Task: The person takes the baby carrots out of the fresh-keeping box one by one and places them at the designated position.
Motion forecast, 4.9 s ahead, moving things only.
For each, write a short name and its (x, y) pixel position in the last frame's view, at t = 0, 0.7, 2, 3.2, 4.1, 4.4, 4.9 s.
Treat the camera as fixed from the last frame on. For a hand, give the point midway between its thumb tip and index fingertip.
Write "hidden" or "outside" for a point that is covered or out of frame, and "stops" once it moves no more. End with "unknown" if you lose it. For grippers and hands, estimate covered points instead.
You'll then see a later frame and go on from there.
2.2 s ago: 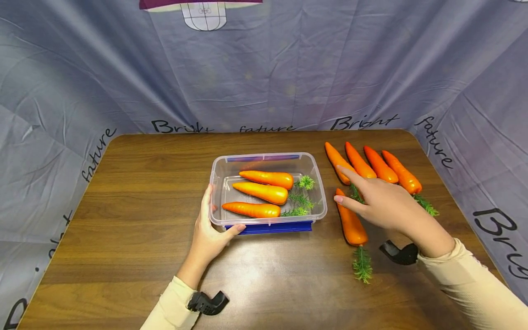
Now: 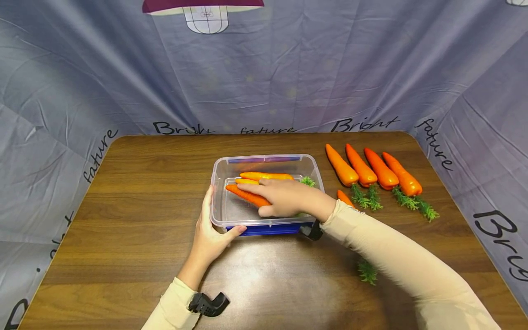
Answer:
dark orange carrot with green top: (253, 198) (281, 181) (385, 230) (378, 229) (374, 218) stops
right hand: (253, 198) (282, 183) (382, 227) (374, 218) (319, 176) (287, 182) (273, 189)

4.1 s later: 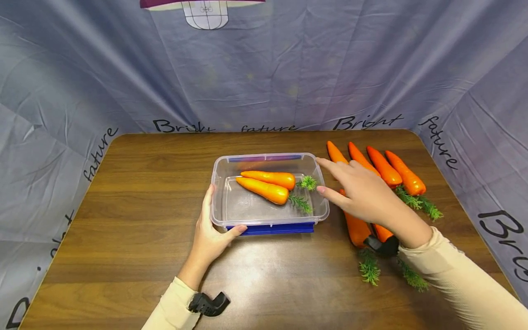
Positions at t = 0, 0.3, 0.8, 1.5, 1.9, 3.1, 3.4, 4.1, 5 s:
light orange carrot with green top: (266, 191) (266, 191) (266, 191) (263, 193) (260, 204) (316, 184) (374, 204) (420, 237) (410, 233)
right hand: (321, 175) (288, 181) (274, 189) (266, 197) (268, 203) (317, 182) (371, 201) (418, 233) (410, 227)

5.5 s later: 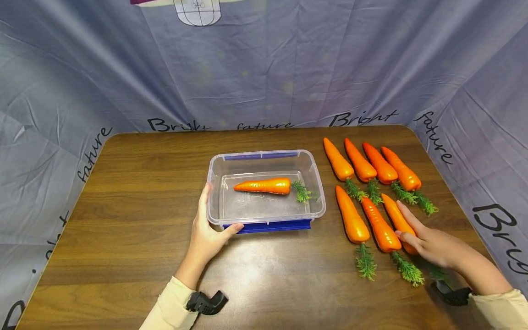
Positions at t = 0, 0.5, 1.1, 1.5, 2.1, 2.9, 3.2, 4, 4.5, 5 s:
orange carrot with green top: (266, 186) (266, 186) (266, 186) (266, 186) (265, 187) (297, 174) (354, 188) (441, 228) (433, 225) (428, 226)
right hand: (403, 217) (391, 188) (304, 167) (276, 179) (270, 188) (302, 173) (357, 187) (444, 224) (437, 221) (431, 217)

